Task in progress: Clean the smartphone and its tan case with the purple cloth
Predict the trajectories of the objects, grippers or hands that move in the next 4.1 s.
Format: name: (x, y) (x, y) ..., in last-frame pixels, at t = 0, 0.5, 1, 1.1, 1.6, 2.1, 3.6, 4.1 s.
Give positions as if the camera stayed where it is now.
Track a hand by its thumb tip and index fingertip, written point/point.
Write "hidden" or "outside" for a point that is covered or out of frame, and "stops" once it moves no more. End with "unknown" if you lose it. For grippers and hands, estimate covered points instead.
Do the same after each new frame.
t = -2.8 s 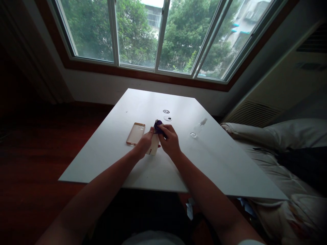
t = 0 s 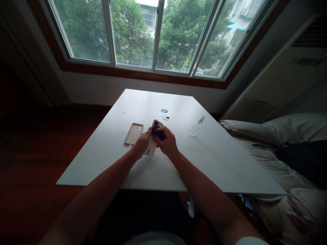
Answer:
purple cloth: (159, 133) (160, 133) (163, 126) (168, 125) (165, 135) (165, 138) (163, 134) (162, 135)
left hand: (153, 127)/(158, 134) (151, 126)/(156, 131) (149, 125)/(158, 128) (149, 125)/(158, 128) (145, 123)/(156, 129) (146, 123)/(156, 126) (148, 123)/(158, 128) (147, 122)/(157, 125)
right hand: (156, 136)/(156, 132) (157, 136)/(158, 133) (166, 126)/(163, 127) (172, 122)/(167, 127) (172, 119)/(168, 120) (165, 124)/(166, 123) (167, 124)/(165, 123) (169, 122)/(167, 121)

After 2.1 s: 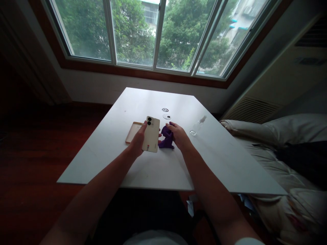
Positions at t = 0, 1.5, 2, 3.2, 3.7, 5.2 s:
smartphone: (151, 134) (152, 135) (152, 133) (147, 128) (145, 127) (141, 129)
purple cloth: (167, 137) (166, 133) (164, 134) (166, 127) (165, 129) (155, 137)
left hand: (148, 121)/(158, 125) (150, 122)/(160, 127) (149, 121)/(159, 124) (140, 116)/(154, 121) (136, 114)/(152, 118) (136, 115)/(148, 121)
right hand: (167, 123)/(168, 122) (169, 123)/(168, 122) (172, 121)/(170, 120) (177, 123)/(180, 118) (179, 118)/(184, 114) (155, 142)/(153, 140)

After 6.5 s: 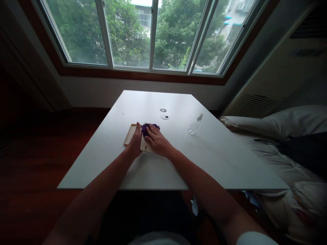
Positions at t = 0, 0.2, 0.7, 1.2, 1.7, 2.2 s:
smartphone: (146, 140) (144, 132) (144, 131) (144, 129) (150, 126) (157, 128)
purple cloth: (148, 129) (145, 137) (146, 136) (144, 134) (151, 129) (158, 127)
left hand: (141, 123)/(153, 126) (134, 121)/(148, 124) (133, 121)/(149, 124) (133, 121)/(150, 123) (140, 122)/(157, 122) (156, 126)/(160, 129)
right hand: (146, 139)/(145, 128) (141, 149)/(138, 133) (139, 151)/(138, 132) (139, 148)/(139, 130) (147, 140)/(149, 123) (157, 131)/(155, 122)

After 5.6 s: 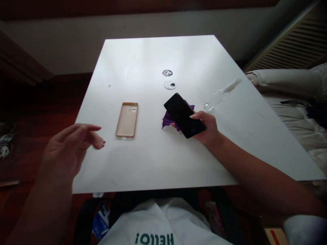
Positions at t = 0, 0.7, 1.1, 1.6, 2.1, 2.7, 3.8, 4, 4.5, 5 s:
smartphone: (184, 116) (154, 111) (149, 113) (140, 111) (140, 109) (122, 103) (127, 115) (145, 123) (157, 123) (151, 125)
purple cloth: (171, 120) (171, 120) (135, 152) (128, 148) (135, 148) (210, 140) (197, 167) stops
tan phone case: (127, 120) (127, 120) (127, 120) (127, 120) (127, 120) (127, 120) (127, 120) (127, 120) (127, 121) (137, 120)
left hand: (82, 129)/(94, 128) (157, 128)/(157, 122) (150, 132)/(150, 121) (118, 115)/(144, 114) (124, 111)/(144, 111) (113, 104)/(121, 101) (123, 114)/(127, 112) (139, 121)/(145, 118) (118, 119)/(116, 119) (133, 120)/(134, 113)
right hand: (192, 115)/(179, 109) (167, 110)/(161, 111) (144, 139)/(134, 122) (131, 158)/(126, 129) (146, 146)/(127, 135) (177, 115)/(170, 112) (171, 112)/(173, 106) (152, 123)/(147, 120) (157, 123)/(156, 121) (152, 131)/(149, 120)

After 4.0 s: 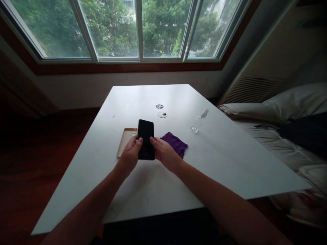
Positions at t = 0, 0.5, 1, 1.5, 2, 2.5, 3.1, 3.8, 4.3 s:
smartphone: (146, 140) (155, 141) (151, 140) (149, 144) (145, 141) (155, 142) (146, 151) (150, 139) (150, 135)
purple cloth: (175, 144) (175, 144) (175, 144) (175, 144) (175, 144) (175, 144) (175, 144) (175, 144) (179, 138)
tan phone case: (127, 142) (128, 143) (138, 140) (149, 144) (145, 141) (155, 142) (146, 151) (150, 140) (150, 136)
left hand: (143, 137)/(146, 136) (122, 141)/(119, 141) (135, 139)/(135, 135) (148, 142)/(145, 135) (144, 138)/(145, 135) (154, 151)/(154, 143) (140, 135)/(142, 139) (150, 154)/(146, 139) (151, 147)/(147, 135)
right hand: (152, 138)/(147, 138) (155, 140)/(154, 139) (152, 144)/(149, 138) (153, 140)/(152, 141) (149, 146)/(152, 153) (164, 129)/(163, 141) (146, 154)/(146, 147) (161, 139)/(160, 134) (177, 125)/(178, 123)

